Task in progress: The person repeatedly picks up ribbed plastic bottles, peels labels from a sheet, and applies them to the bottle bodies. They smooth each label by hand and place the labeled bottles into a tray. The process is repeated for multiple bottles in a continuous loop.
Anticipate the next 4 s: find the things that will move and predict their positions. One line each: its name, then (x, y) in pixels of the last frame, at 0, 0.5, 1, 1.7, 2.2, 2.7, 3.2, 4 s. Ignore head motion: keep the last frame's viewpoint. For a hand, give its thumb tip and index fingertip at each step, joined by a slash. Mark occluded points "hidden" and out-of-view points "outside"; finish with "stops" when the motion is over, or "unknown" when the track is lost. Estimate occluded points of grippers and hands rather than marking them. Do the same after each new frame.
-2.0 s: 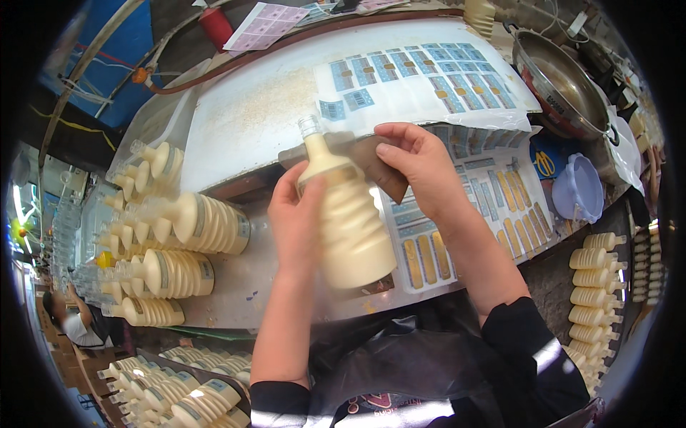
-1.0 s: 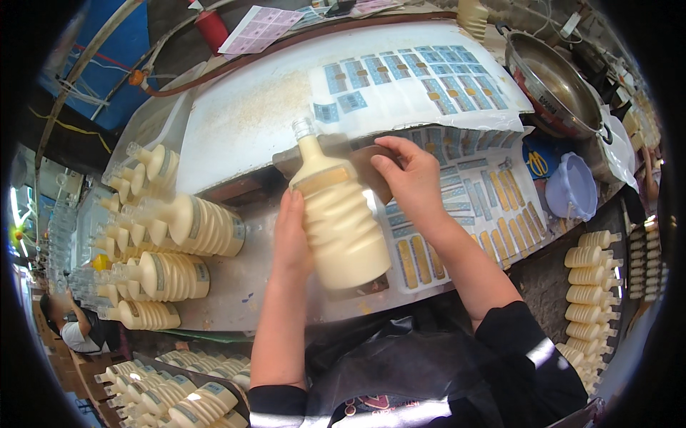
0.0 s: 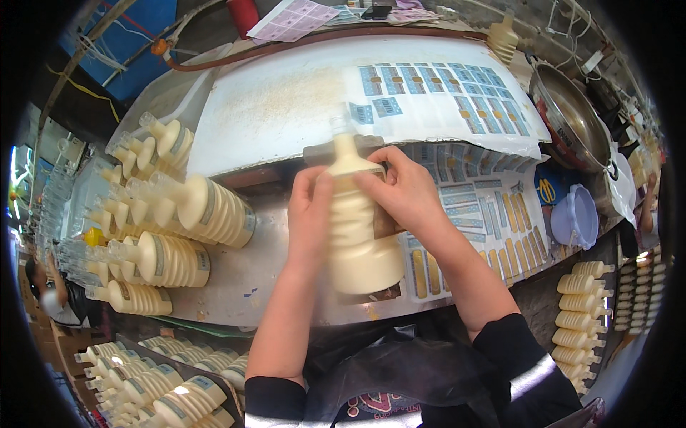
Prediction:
brown squeegee card: (385, 221) (387, 220) (393, 220) (396, 210) (377, 158) (357, 143) (334, 127) (354, 146)
left hand: (323, 173)/(330, 171) (306, 180)/(326, 171) (328, 174)/(335, 175) (316, 173)/(330, 170) (311, 178)/(328, 172) (307, 180)/(329, 170) (292, 178)/(330, 169) (340, 174)/(331, 175)
right hand: (359, 178)/(375, 165) (360, 177)/(376, 165) (364, 180)/(377, 171) (383, 159)/(378, 160) (385, 171)/(380, 154) (342, 221)/(333, 211) (347, 138)/(347, 104) (365, 150)/(368, 120)

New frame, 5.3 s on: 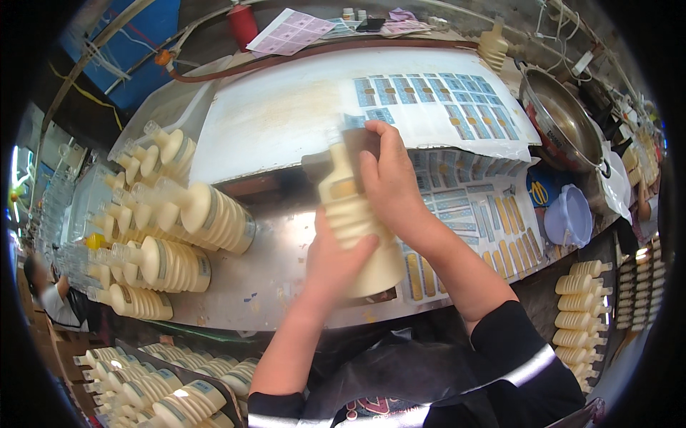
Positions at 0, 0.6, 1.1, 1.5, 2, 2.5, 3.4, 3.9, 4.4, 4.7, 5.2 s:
brown squeegee card: (358, 150) (341, 151) (372, 155) (381, 149) (346, 147) (391, 172) (451, 210) (459, 211) (467, 211) (475, 227) hidden
blue label with gold emblem: (459, 122) (459, 122) (459, 122) (459, 122) (459, 122) (459, 122) (459, 122) (452, 124) (451, 131) stops
left hand: (373, 235)/(335, 207) (374, 235)/(327, 202) (370, 243)/(316, 189) (364, 243)/(309, 196) (386, 235)/(314, 197) (376, 227)/(341, 208) (359, 260)/(311, 219) (358, 261)/(314, 219) (357, 257)/(315, 217) (356, 257)/(315, 219) (346, 257)/(306, 224)
right hand: (368, 152)/(371, 124) (348, 159)/(348, 129) (380, 160)/(385, 132) (387, 153)/(393, 126) (355, 153)/(358, 124) (306, 152)/(309, 155) (451, 164)/(448, 165) (461, 160)/(453, 140) (459, 175)/(457, 166) (468, 191)/(466, 184) (455, 156)/(453, 151)

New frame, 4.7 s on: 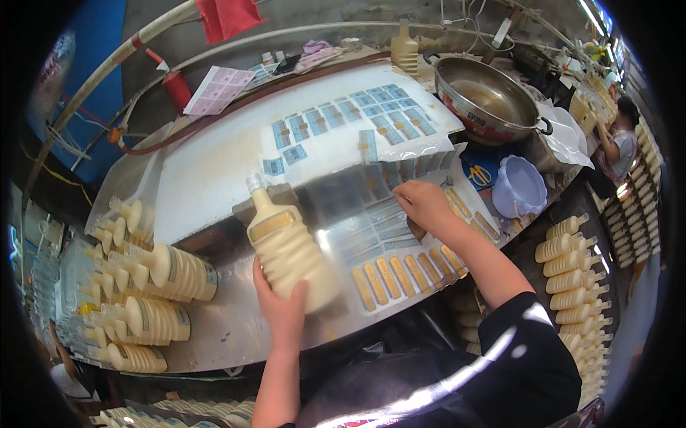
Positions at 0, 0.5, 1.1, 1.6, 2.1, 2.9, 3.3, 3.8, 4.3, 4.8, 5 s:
brown squeegee card: (417, 228) hidden hidden (366, 310) (367, 314) (369, 315) (367, 314) (367, 317) (366, 321) stops
blue label with gold emblem: (368, 147) (366, 150) (309, 290) (312, 286) (312, 291) stops
left hand: (300, 283)/(259, 257) (291, 285)/(254, 263) (268, 299)/(274, 278) (293, 288)/(271, 273) (285, 292)/(269, 275) (295, 296)/(273, 277) (288, 296)/(271, 277) (289, 296)/(270, 274) (292, 297)/(269, 277) (303, 294)/(272, 277) (303, 293)/(271, 277)
right hand: (400, 196)/(397, 191) (375, 169)/(372, 164) (317, 315)/(311, 309) (330, 275)/(335, 262) (330, 280)/(328, 274) (331, 282)/(327, 272) (331, 280)/(324, 272) (329, 281)/(322, 268) (327, 287)/(333, 261) (321, 292)/(332, 264) (321, 292)/(332, 265)

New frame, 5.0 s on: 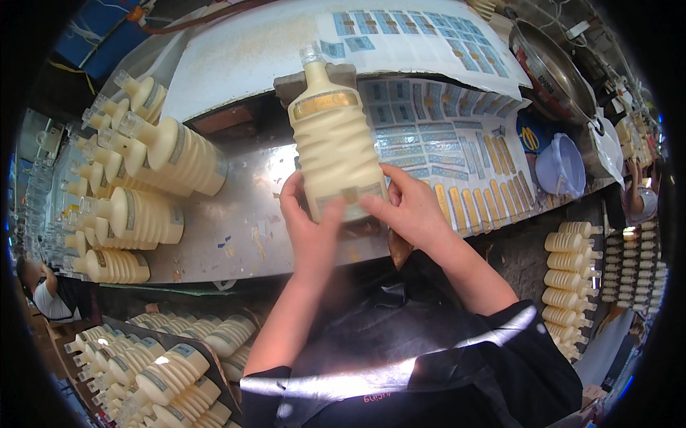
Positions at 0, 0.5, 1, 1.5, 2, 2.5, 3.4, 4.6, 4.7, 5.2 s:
brown squeegee card: (399, 248) (401, 247) (416, 232) (417, 241) (411, 247) (403, 247) (334, 233) (355, 203) (362, 193) (357, 202)
blue label with gold emblem: (349, 200) (350, 200) (360, 196) (353, 199) (342, 203) (346, 203) (349, 196) (353, 198) (353, 198) (369, 194)
left hand: (338, 199)/(299, 175) (335, 198)/(300, 175) (345, 215)/(310, 180) (341, 219)/(308, 182) (327, 221)/(297, 185) (314, 204)/(303, 183) (303, 202)/(305, 180) (347, 217)/(312, 180) (348, 217)/(313, 180) (351, 212)/(318, 180)
right hand: (362, 201)/(375, 175) (366, 196)/(372, 170) (399, 174)/(379, 174) (396, 181)/(376, 175) (385, 192)/(370, 171) (371, 195)/(365, 172) (361, 240)/(354, 228) (374, 232)/(367, 224) (377, 222)/(373, 212) (367, 247)/(356, 236)

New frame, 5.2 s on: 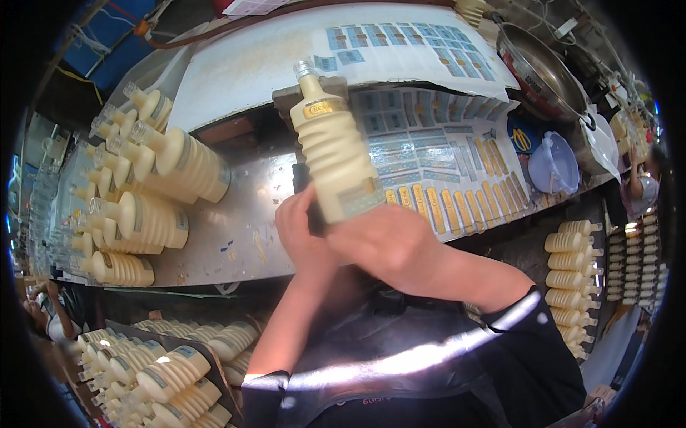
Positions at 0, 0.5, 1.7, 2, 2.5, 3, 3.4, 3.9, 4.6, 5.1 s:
cream ribbed bottle: (334, 151) (332, 150) (326, 154) (326, 154) (327, 153) (330, 147) (326, 155) (323, 148) (319, 143) (328, 148)
brown squeegee card: (347, 202) (342, 210) (385, 208) (357, 217) (368, 198) (377, 199) (384, 199) (355, 107) (393, 147) (445, 257)
blue label with gold emblem: (361, 197) (359, 193) (339, 205) (332, 210) (338, 202) (339, 204) (340, 205) (342, 203) hidden hidden
left hand: (346, 215)/(313, 185) (340, 217)/(310, 185) (299, 202)/(291, 181) (306, 198)/(293, 179) (330, 220)/(300, 186) (331, 213)/(309, 184) (336, 217)/(301, 187) (332, 216)/(301, 183) (327, 219)/(306, 177) (327, 212)/(335, 171)
right hand: (358, 244)/(347, 232) (359, 239)/(346, 225) (390, 195)/(393, 183) (371, 206)/(373, 189) (376, 209)/(377, 197) (348, 236)/(340, 225) (385, 189)/(384, 173) (363, 115)/(357, 97) (397, 122)/(382, 126) (429, 226)/(429, 216)

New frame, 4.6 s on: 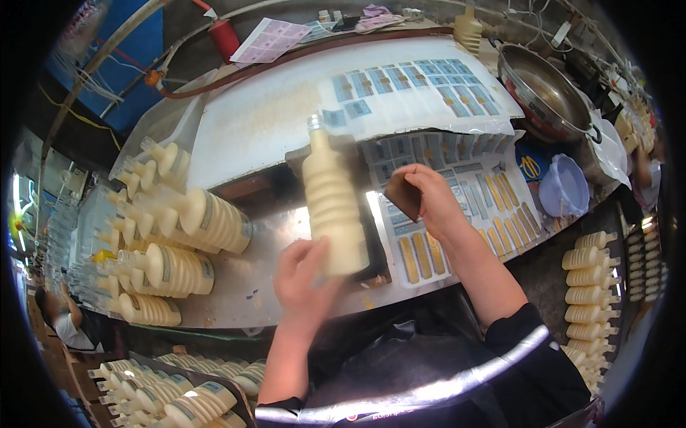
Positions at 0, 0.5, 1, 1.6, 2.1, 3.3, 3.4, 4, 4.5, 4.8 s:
brown squeegee card: (403, 197) (458, 297) hidden hidden hidden (463, 267) (461, 259) (479, 264) (460, 276) (386, 229)
narrow pale blue label strip: hidden hidden hidden hidden hidden (443, 218) (443, 218) (452, 231) (401, 248) (328, 192)
left hand: (344, 271)/(321, 237) (343, 265)/(348, 229) (356, 279)/(348, 252) outside/(462, 419) outside/(486, 414) (431, 252)/(435, 235) (429, 251)/(434, 234) (449, 237)/(446, 221) (385, 257)/(379, 256) (304, 197)/(304, 203)
right hand: (405, 172)/(391, 177) (442, 269)/(441, 259) (431, 288)/(430, 272) (426, 283)/(423, 276) (424, 268)/(427, 263) (462, 231)/(459, 217) (458, 225)/(457, 213) (463, 229)/(460, 227) (416, 244)/(418, 244) (351, 186)/(358, 189)

